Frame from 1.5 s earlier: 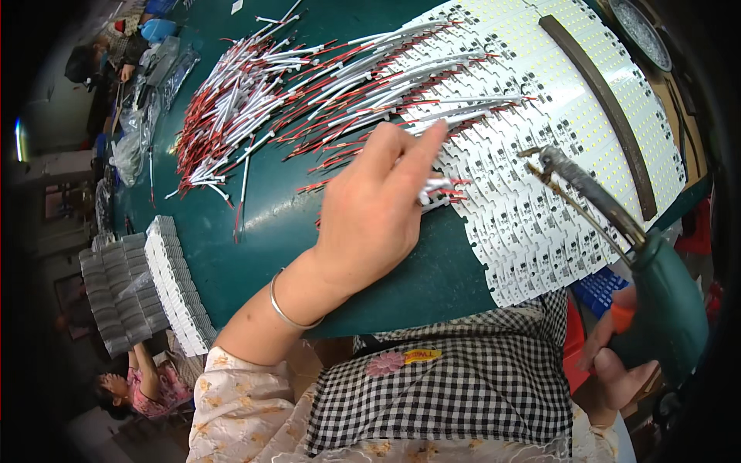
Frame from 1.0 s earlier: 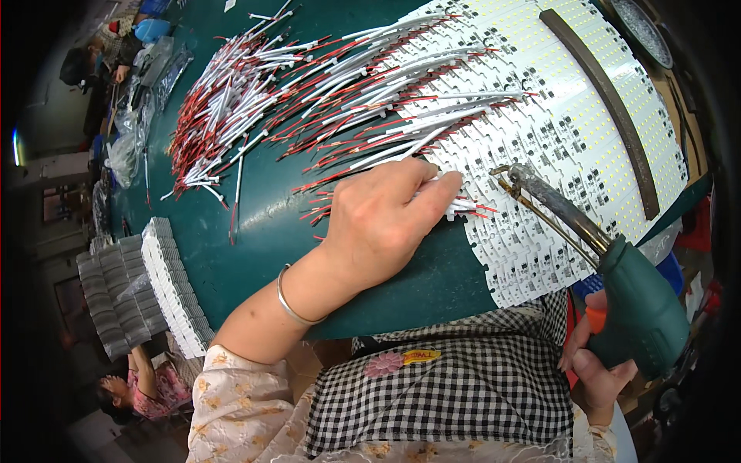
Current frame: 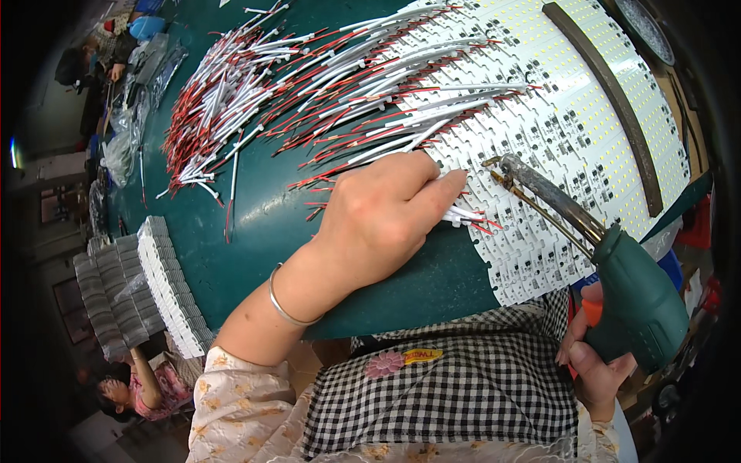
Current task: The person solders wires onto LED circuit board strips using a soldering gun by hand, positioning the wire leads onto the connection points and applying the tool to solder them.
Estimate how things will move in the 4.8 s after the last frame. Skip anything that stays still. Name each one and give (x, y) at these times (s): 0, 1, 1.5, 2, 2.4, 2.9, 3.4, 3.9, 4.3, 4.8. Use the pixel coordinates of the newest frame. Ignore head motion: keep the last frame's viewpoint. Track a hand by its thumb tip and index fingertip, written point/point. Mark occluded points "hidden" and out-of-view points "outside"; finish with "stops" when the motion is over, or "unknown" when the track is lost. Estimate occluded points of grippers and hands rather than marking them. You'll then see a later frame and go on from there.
green soldering gun: (619, 258) (605, 255) (640, 252) (624, 280) (600, 286) (625, 281) (654, 264) (645, 256) (639, 249) (623, 245)
small bunch of red and white wires: (438, 213) (440, 213) (439, 214) (441, 219) (440, 223) (442, 225) (423, 183) (436, 205) (438, 209) (444, 216)
left hand: (416, 191)/(457, 175) (413, 198)/(463, 175) (414, 197)/(462, 176) (420, 200)/(469, 183) (419, 205)/(468, 184) (422, 208)/(465, 186) (424, 166)/(446, 144) (413, 191)/(462, 167) (417, 191)/(462, 166) (420, 201)/(470, 171)
right hand: (573, 344)/(596, 283) (559, 344)/(581, 294) (585, 344)/(607, 279) (578, 358)/(597, 304) (557, 357)/(582, 306) (570, 356)/(594, 308) (602, 352)/(622, 286) (595, 344)/(615, 282) (594, 341)/(611, 279) (577, 339)/(592, 282)

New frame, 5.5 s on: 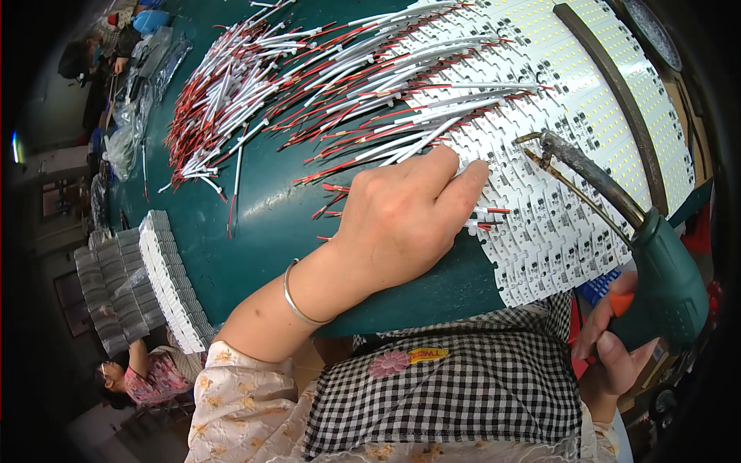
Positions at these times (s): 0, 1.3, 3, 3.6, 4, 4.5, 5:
green soldering gun: (656, 241) (624, 281) (648, 252) (628, 250) (614, 260) (653, 261) (626, 274)
small bunch of red and white wires: (457, 218) hidden (445, 193) (446, 193) (446, 193) (449, 193) (445, 198)
right hand: (603, 333)/(618, 280) (580, 347)/(602, 297) (603, 340)/(621, 280) (579, 339)/(600, 282) (568, 340)/(589, 297) (604, 344)/(624, 283) (583, 349)/(605, 294)

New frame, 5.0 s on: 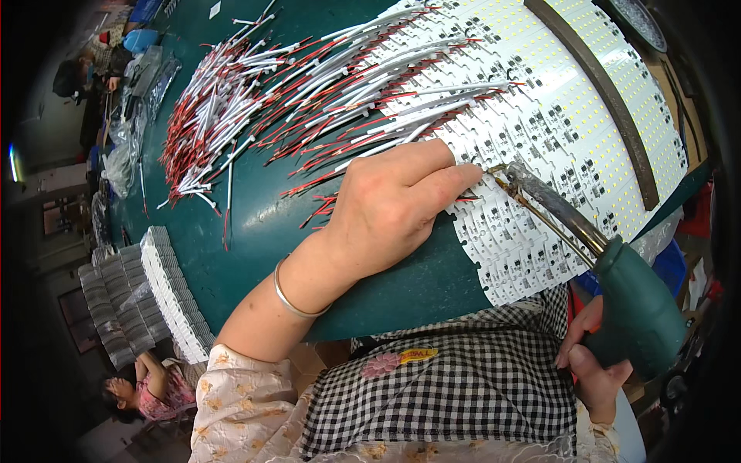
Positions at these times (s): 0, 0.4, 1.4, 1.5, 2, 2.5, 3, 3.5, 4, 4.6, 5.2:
green soldering gun: (619, 267) (603, 285) (661, 241) (660, 240) (651, 240) (632, 239) (624, 241) (656, 257) (625, 267) (666, 254) (657, 247)
small bunch of red and white wires: (426, 201) (429, 206) (442, 169) (441, 173) (443, 180) (445, 201) (446, 206) (448, 188) (442, 195) (446, 200) (450, 172)
left hand: (426, 184)/(471, 171) (436, 188)/(474, 173) (431, 160)/(459, 128) (429, 163)/(461, 137) (427, 168)/(473, 149) (441, 178)/(476, 158) (434, 180)/(480, 155) (436, 172)/(479, 153) (448, 184)/(488, 167) (453, 194)/(488, 171) (449, 159)/(489, 136)
right hand: (576, 347)/(598, 289) (557, 358)/(576, 310) (614, 336)/(634, 262) (612, 335)/(629, 267) (603, 330)/(620, 269) (590, 327)/(607, 272) (584, 324)/(602, 287) (608, 345)/(624, 279) (581, 344)/(599, 310) (614, 340)/(628, 280) (614, 330)/(624, 272)

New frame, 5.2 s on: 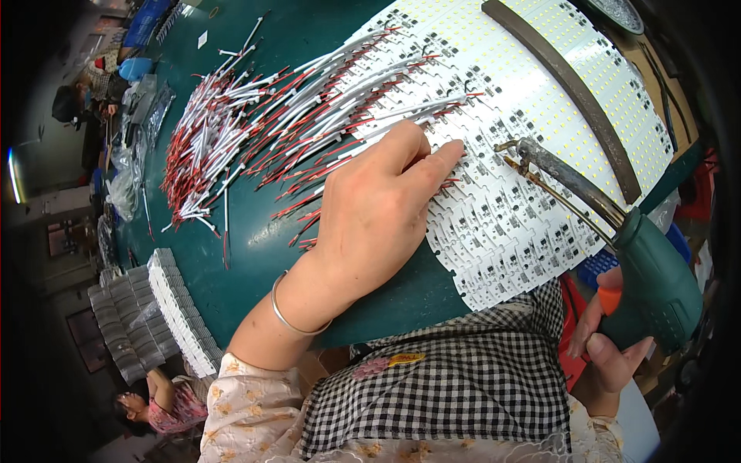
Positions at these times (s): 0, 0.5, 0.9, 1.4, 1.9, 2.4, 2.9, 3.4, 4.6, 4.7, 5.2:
green soldering gun: (641, 241) (635, 235) (623, 233) (626, 231) (648, 242) (619, 259) (647, 246) hidden (659, 194) stops
thick bunch of red and white wires: hidden hidden hidden hidden hidden hidden hidden hidden (122, 177) (107, 216) (183, 211)
left hand: (418, 175)/(453, 149) (424, 174)/(453, 161) (432, 172)/(452, 161) (432, 172)/(452, 161) (435, 171)/(460, 160) (435, 181)/(465, 170) (433, 184)/(467, 171) (372, 197)/(388, 184) (140, 154)/(141, 153) (125, 178)/(125, 173) (184, 185)/(179, 170)
right hand: (597, 329)/(610, 269) (591, 327)/(603, 267) (578, 323)/(594, 269) (580, 319)/(596, 277) (598, 333)/(611, 273) (575, 341)/(593, 285) (592, 331)/(609, 272) (683, 296)/(708, 222) (621, 295)/(637, 223) (624, 290)/(639, 220) (624, 284)/(640, 216)

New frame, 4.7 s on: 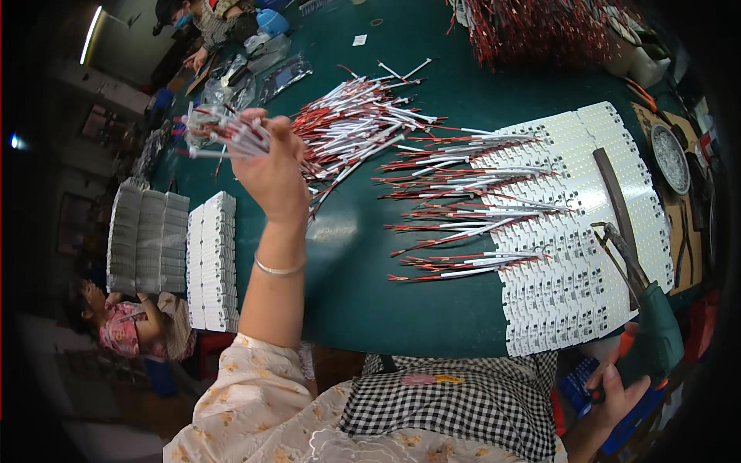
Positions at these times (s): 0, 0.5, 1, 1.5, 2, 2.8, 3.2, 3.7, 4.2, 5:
green soldering gun: (654, 306) (655, 304) (655, 325) (633, 350) (628, 332) (651, 323) (642, 343) (618, 350) (649, 339) (648, 330)
thick bunch of red and white wires: (234, 133) (312, 178) (409, 199) (527, 278) (528, 274) (527, 275) (521, 273) (522, 282) (526, 286) (533, 271)
left hand: (281, 115)/(275, 110) (331, 158)/(326, 143) (456, 194)/(462, 174) (527, 266)/(551, 253) (522, 260)/(549, 245) (528, 265)/(550, 248) (529, 264)/(551, 244) (528, 272)/(553, 254) (528, 276)/(552, 255) (524, 249)/(558, 240)
right hand: (612, 366)/(633, 325) (613, 363)/(635, 323) (614, 378)/(634, 338) (595, 396)/(616, 359) (595, 377)/(610, 347) (612, 375)/(622, 343) (604, 392)/(617, 355) (582, 391)/(596, 364) (609, 387)/(621, 354) (613, 379)/(620, 346)

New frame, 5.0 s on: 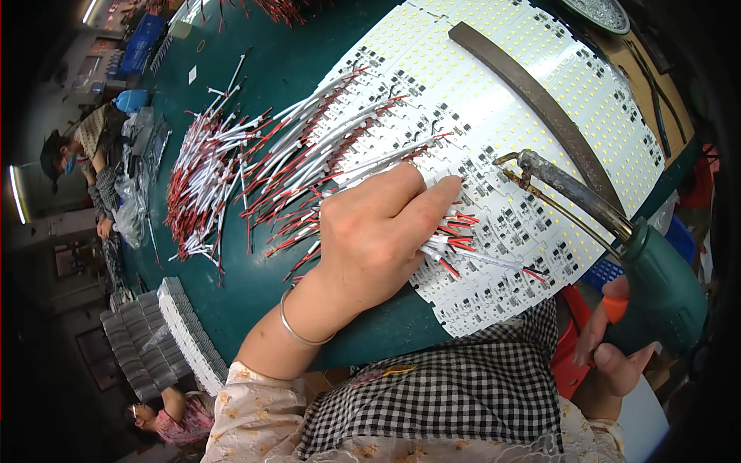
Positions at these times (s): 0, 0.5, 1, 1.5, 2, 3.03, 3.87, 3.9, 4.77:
green soldering gun: (647, 250) (635, 250) (618, 250) (654, 231) (642, 270) (665, 251) (659, 245) (657, 245) (639, 244)
thick bunch of red and white wires: (431, 237) (433, 242) (433, 241) (440, 240) (430, 236) (438, 248) (441, 227) (440, 228) (454, 235)
left hand: (411, 212)/(448, 183) (426, 218)/(454, 187) (428, 218)/(451, 184) (428, 219)/(455, 184) (440, 219)/(457, 187) (441, 224)/(460, 195) (427, 202)/(473, 164) (427, 204)/(472, 166) (442, 206)/(468, 173)
right hand: (603, 343)/(612, 276) (595, 340)/(604, 277) (579, 338)/(594, 275) (607, 332)/(617, 268) (595, 355)/(608, 295) (613, 347)/(625, 278) (613, 341)/(619, 274) (613, 340)/(619, 273) (598, 329)/(608, 272)

